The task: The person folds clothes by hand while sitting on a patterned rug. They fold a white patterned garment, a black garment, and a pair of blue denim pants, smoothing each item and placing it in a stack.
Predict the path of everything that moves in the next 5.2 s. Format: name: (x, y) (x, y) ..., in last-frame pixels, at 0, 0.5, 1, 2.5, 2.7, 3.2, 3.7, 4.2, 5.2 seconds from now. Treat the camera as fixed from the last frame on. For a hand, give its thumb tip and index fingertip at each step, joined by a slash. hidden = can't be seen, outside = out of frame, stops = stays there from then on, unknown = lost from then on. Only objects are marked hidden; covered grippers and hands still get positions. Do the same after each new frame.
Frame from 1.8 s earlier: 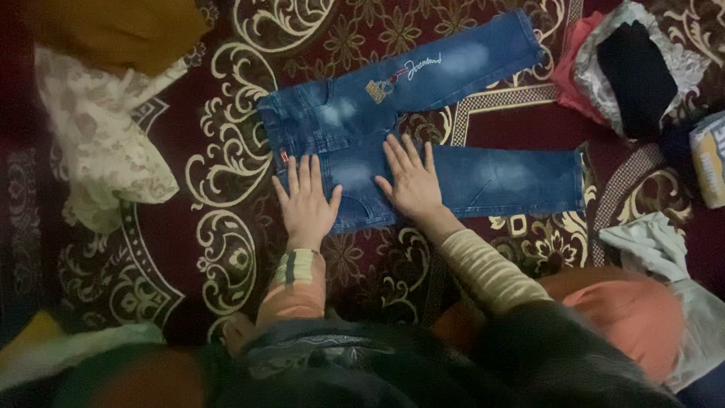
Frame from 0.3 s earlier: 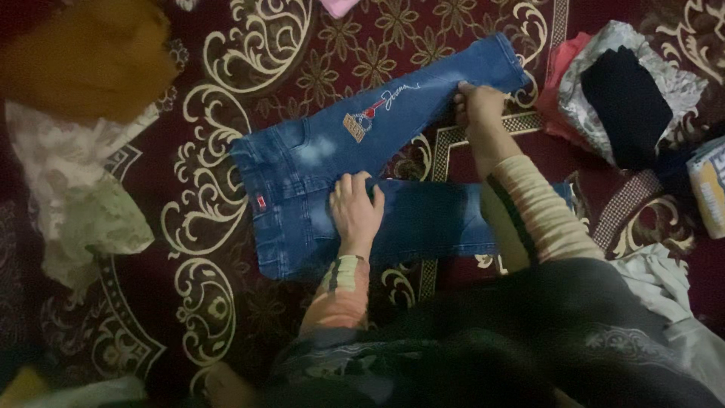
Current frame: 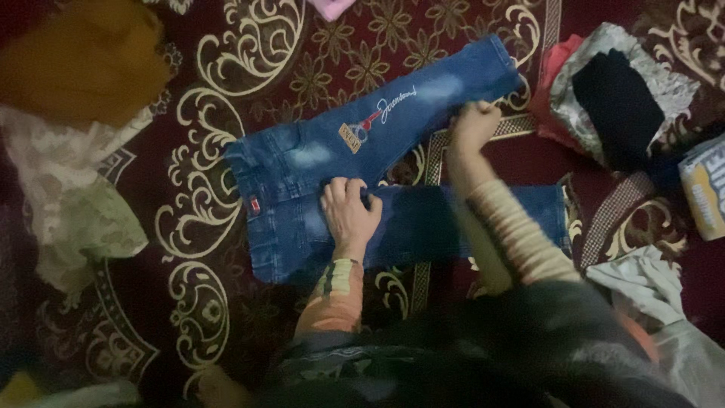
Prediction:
blue denim pants: (360, 172) (362, 174) (370, 171) (404, 178) (399, 189) (385, 193) (388, 190) (400, 187) (411, 189)
left hand: (370, 195)/(361, 186) (369, 189)/(363, 186) (399, 144)/(375, 116) (344, 168)/(340, 166) (345, 196)/(339, 192) (327, 209)/(326, 203) (332, 214)/(332, 211) (299, 213)/(294, 225) (302, 221)/(275, 227)
right hand: (469, 102)/(476, 101) (404, 121)/(414, 82) (420, 108)/(426, 71) (504, 179)/(509, 166) (491, 187)/(502, 162) (493, 200)/(503, 177) (490, 202)/(506, 187) (483, 180)/(498, 159) (468, 203)/(463, 187)

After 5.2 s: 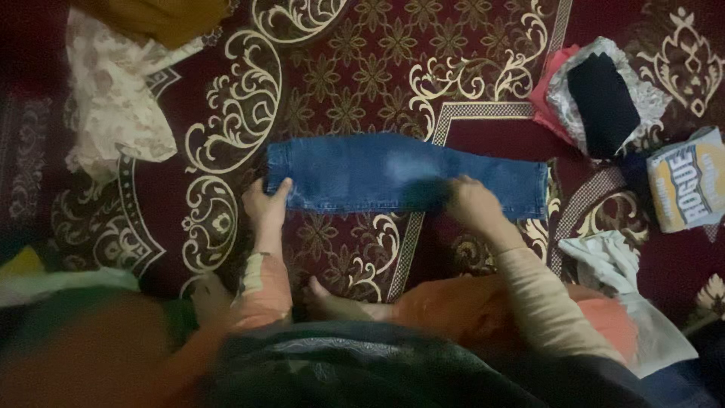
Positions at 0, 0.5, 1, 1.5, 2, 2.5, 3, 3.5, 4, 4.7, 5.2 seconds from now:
blue denim pants: (402, 176) (419, 193) (442, 179) (443, 178) (442, 176) (403, 166) (444, 154) (455, 173) (454, 178) (431, 185) (440, 179)
left hand: (286, 179)/(258, 178) (305, 189)/(299, 188) (442, 203)/(419, 177) (375, 183)/(357, 173) (379, 182)/(369, 177) (348, 149)/(326, 128) (435, 200)/(429, 164) (415, 206)/(435, 165) (431, 181)/(432, 152) (419, 183)/(389, 147) (434, 179)/(426, 172)
right hand: (452, 204)/(452, 187) (335, 185)/(353, 152) (450, 156)/(426, 157) (437, 181)/(457, 158) (398, 207)/(417, 171) (409, 186)/(408, 170) (466, 176)/(464, 169) (489, 200)/(494, 189) (442, 184)/(444, 154) (437, 178)/(479, 154) (457, 162)/(492, 153)

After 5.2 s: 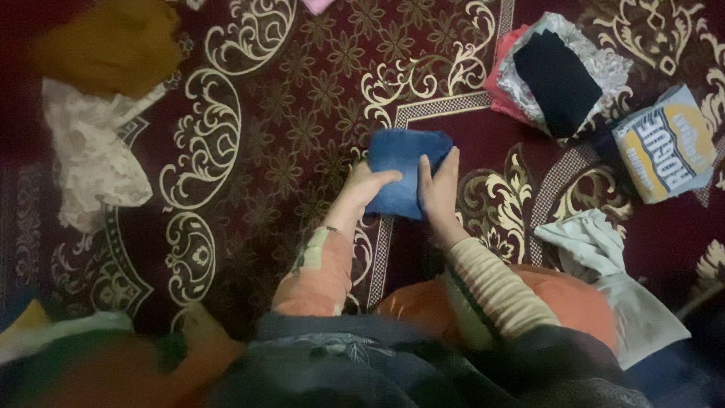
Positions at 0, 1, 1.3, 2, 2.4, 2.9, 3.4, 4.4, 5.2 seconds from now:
blue denim pants: (408, 172) (409, 168) (408, 164) (407, 165) (408, 173) (405, 175) (405, 178) (401, 180) (433, 127)
left hand: (400, 173)/(394, 167) (383, 202)/(369, 190) (382, 203)/(375, 202) (381, 189)/(368, 199) (381, 187)/(367, 194) (395, 167)/(396, 141) (400, 172)/(394, 140) (385, 174)/(372, 171) (405, 147)/(394, 114)
right hand: (423, 155)/(457, 143) (416, 164)/(442, 150) (421, 155)/(435, 156) (386, 180)/(390, 149) (413, 167)/(419, 140) (409, 171)/(407, 144) (404, 173)/(419, 144) (415, 177)/(419, 178) (460, 163)/(488, 112)

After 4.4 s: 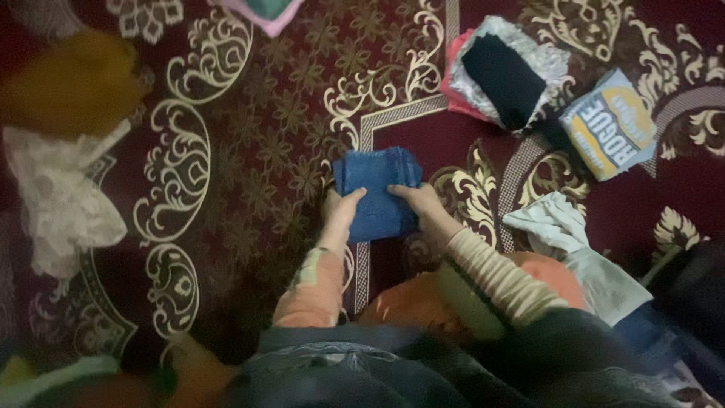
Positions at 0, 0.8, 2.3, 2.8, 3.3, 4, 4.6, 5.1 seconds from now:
blue denim pants: (377, 193) (402, 139) (485, 100) (485, 100) (485, 100) hidden hidden hidden
left hand: (361, 188)/(348, 187) (377, 161)/(364, 129) (411, 153)/(410, 114) (310, 190)/(303, 159) (287, 211)/(281, 179) (159, 268)/(147, 239) (49, 287)/(11, 264) outside
right hand: (390, 188)/(395, 190) (431, 171)/(452, 121) (450, 157)/(455, 121) (357, 195)/(349, 170) (325, 199)/(310, 173) (195, 244)/(164, 225) (34, 277)/outside outside

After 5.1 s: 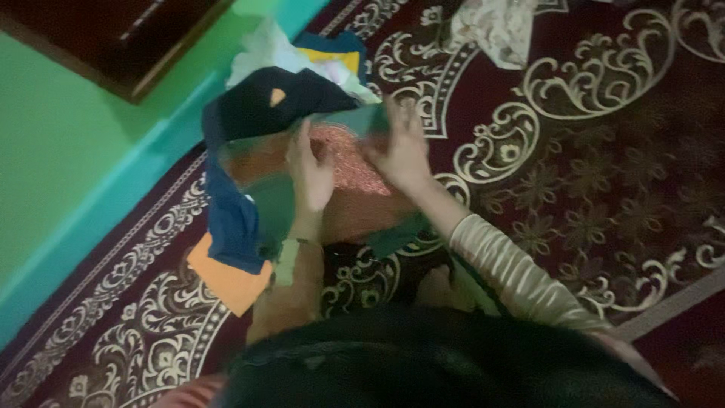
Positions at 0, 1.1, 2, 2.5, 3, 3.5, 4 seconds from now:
black garment: (266, 100) (264, 128) (497, 169) (520, 139) stops
pastel tie-dye garment: (289, 59) (304, 92) (642, 142) (606, 163) stops
small white folded piece: hidden (252, 181) (252, 181) (320, 98) (321, 105) (416, 69) (547, 134)
left hand: (330, 148)/(307, 116) (338, 154)/(281, 123) (496, 139)/(484, 108) (336, 140)/(324, 119) (337, 151)/(324, 134) (424, 129)/(410, 89) (543, 164)/(551, 133)
right hand: (366, 150)/(392, 94) (348, 151)/(369, 130) (529, 103)/(581, 63) (353, 140)/(342, 122) (341, 145)/(343, 122) (422, 104)/(423, 93) (561, 160)/(573, 133)

